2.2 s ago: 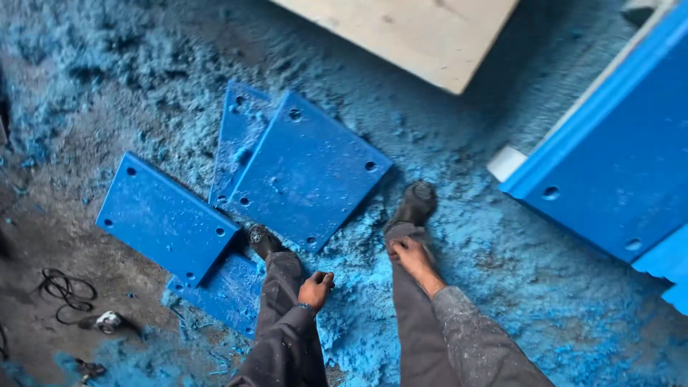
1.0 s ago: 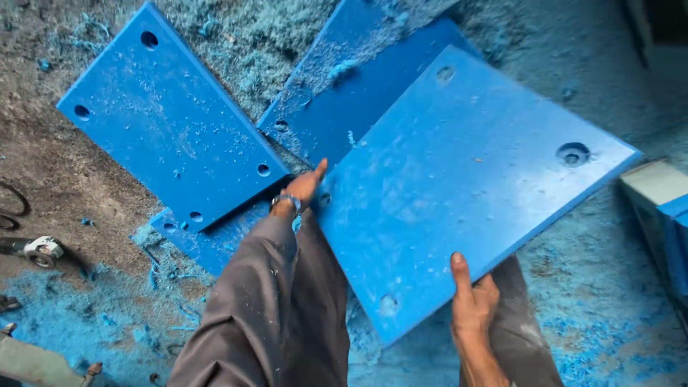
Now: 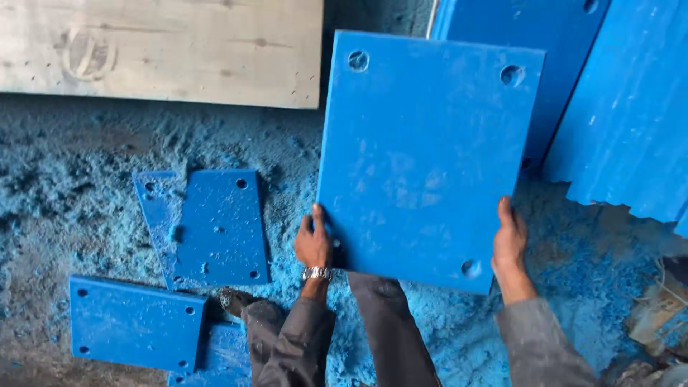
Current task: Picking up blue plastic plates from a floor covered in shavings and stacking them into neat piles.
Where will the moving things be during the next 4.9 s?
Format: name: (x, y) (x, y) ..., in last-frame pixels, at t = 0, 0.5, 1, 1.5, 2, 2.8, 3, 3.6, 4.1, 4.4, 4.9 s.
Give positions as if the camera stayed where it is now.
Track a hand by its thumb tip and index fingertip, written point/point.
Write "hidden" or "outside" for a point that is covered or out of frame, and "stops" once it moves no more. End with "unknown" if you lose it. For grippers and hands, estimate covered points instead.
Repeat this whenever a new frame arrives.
blue plastic plate with corner holes: (421, 161) (540, 83) (540, 83) (540, 83) (540, 83) (540, 83) (540, 83) (540, 83) hidden hidden hidden
blue plastic plate with corner holes: (206, 228) (206, 228) (206, 228) (233, 211) (238, 198) (289, 225) (308, 241) (387, 242) (506, 90) (516, 98) (516, 98)
left hand: (317, 207)/(321, 220) (424, 180)/(410, 160) (275, 278)/(270, 268) (205, 323)/(209, 319) (182, 335)/(187, 330) (257, 289)/(279, 287) (266, 296)/(285, 297) (271, 292)/(280, 302) (444, 140)/(418, 135) (367, 230)/(365, 228) (237, 330)/(247, 326)
right hand: (507, 201)/(495, 199) (470, 191)/(475, 193) (312, 266)/(312, 265) (269, 261)/(278, 263) (267, 267)/(284, 260) (238, 330)/(256, 304) (273, 327)/(295, 302) (472, 351)/(470, 319) (562, 221)/(567, 220) (426, 272)/(427, 267) (267, 280)/(273, 279)

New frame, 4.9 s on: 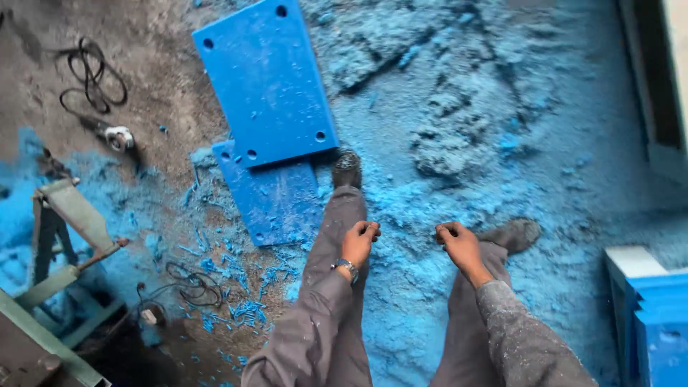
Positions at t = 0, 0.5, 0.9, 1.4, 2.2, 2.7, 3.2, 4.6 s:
blue plastic plate with corner holes: (265, 84) (281, 100) (268, 98) (266, 122) (578, 302) outside stops
left hand: (375, 224)/(377, 227) (302, 182)/(314, 181) (270, 182)/(280, 181) (226, 151)/(224, 159) (491, 241)/(462, 246) (683, 361)/(673, 337) (416, 301)/(409, 299) (310, 297)/(319, 297)
right hand: (441, 227)/(439, 228) (337, 144)/(350, 133) (308, 139)/(323, 134) (241, 164)/(264, 168) outside outside (486, 334)/(482, 332) (317, 228)/(334, 218)

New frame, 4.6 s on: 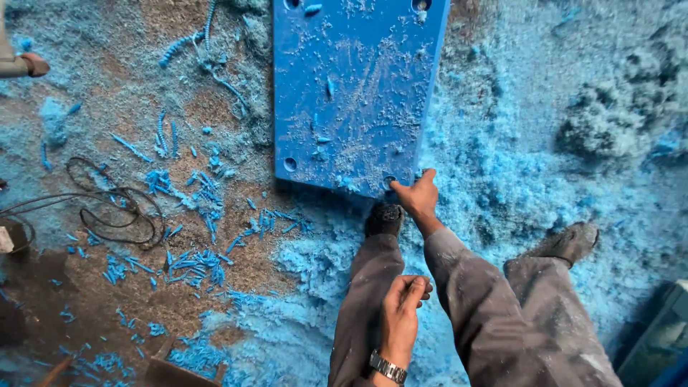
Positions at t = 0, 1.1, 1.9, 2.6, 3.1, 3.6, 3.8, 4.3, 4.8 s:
scuffed blue plastic plate with corner holes: (353, 91) (548, 151) outside outside outside stops
left hand: (418, 281)/(424, 283) (416, 292)/(418, 296) (479, 326)/(466, 358) outside outside/(658, 383) outside outside outside outside
right hand: (394, 178)/(423, 172) (603, 305)/(617, 273) outside outside outside outside outside outside outside

